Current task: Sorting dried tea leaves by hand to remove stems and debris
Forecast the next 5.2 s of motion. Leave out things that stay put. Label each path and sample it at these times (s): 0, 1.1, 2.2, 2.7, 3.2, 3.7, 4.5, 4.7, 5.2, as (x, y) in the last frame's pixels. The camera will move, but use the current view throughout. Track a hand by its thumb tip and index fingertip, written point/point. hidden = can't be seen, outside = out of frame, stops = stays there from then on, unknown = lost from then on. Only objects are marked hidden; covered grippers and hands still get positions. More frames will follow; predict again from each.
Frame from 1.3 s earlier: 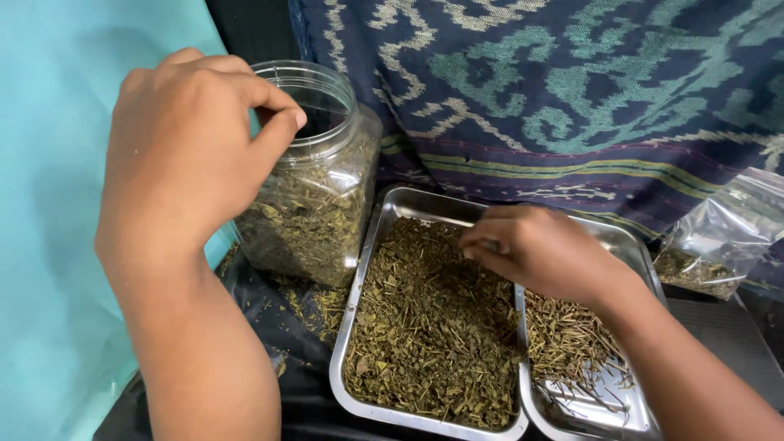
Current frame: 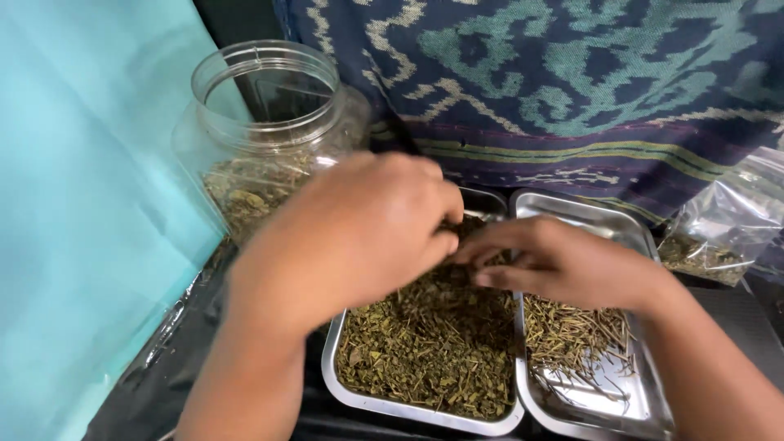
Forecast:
pinch of dried tea leaves: hidden (467, 269) (281, 80) hidden hidden hidden hidden hidden hidden
thin dried tea stems: hidden hidden hidden hidden hidden (476, 270) (428, 221) hidden hidden
left hand: (440, 243)/(433, 253) (441, 254)/(436, 275) (264, 51)/(273, 67) (330, 53)/(327, 30) (421, 142)/(416, 114) (427, 160)/(423, 132) (428, 161)/(416, 140) (428, 161)/(418, 140) (429, 174)/(416, 149)
right hand: (479, 284)/(454, 262) (549, 336)/(529, 285) (545, 327)/(527, 278) (557, 334)/(532, 276) (473, 281)/(456, 270) (489, 283)/(483, 275) (440, 230)/(436, 232) (430, 223)/(436, 217) (429, 204)/(432, 188)

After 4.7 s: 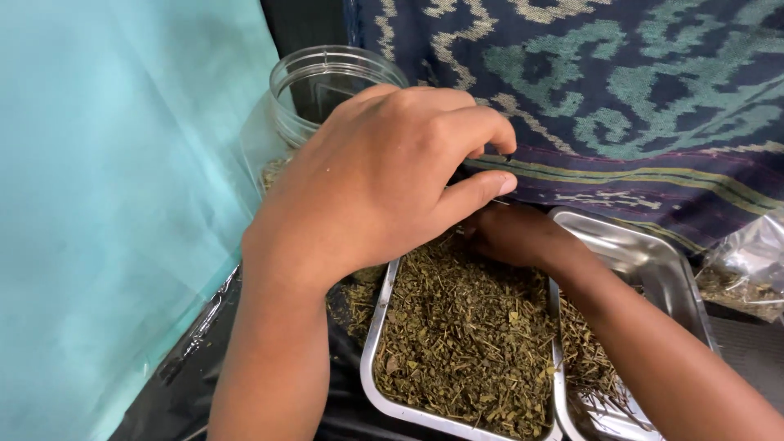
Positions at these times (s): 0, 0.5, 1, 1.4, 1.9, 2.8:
right hand: (466, 235)/(470, 229) (475, 217)/(480, 201) (451, 232)/(454, 217) (444, 225)/(439, 202) (488, 242)/(494, 239) (462, 210)/(456, 201)

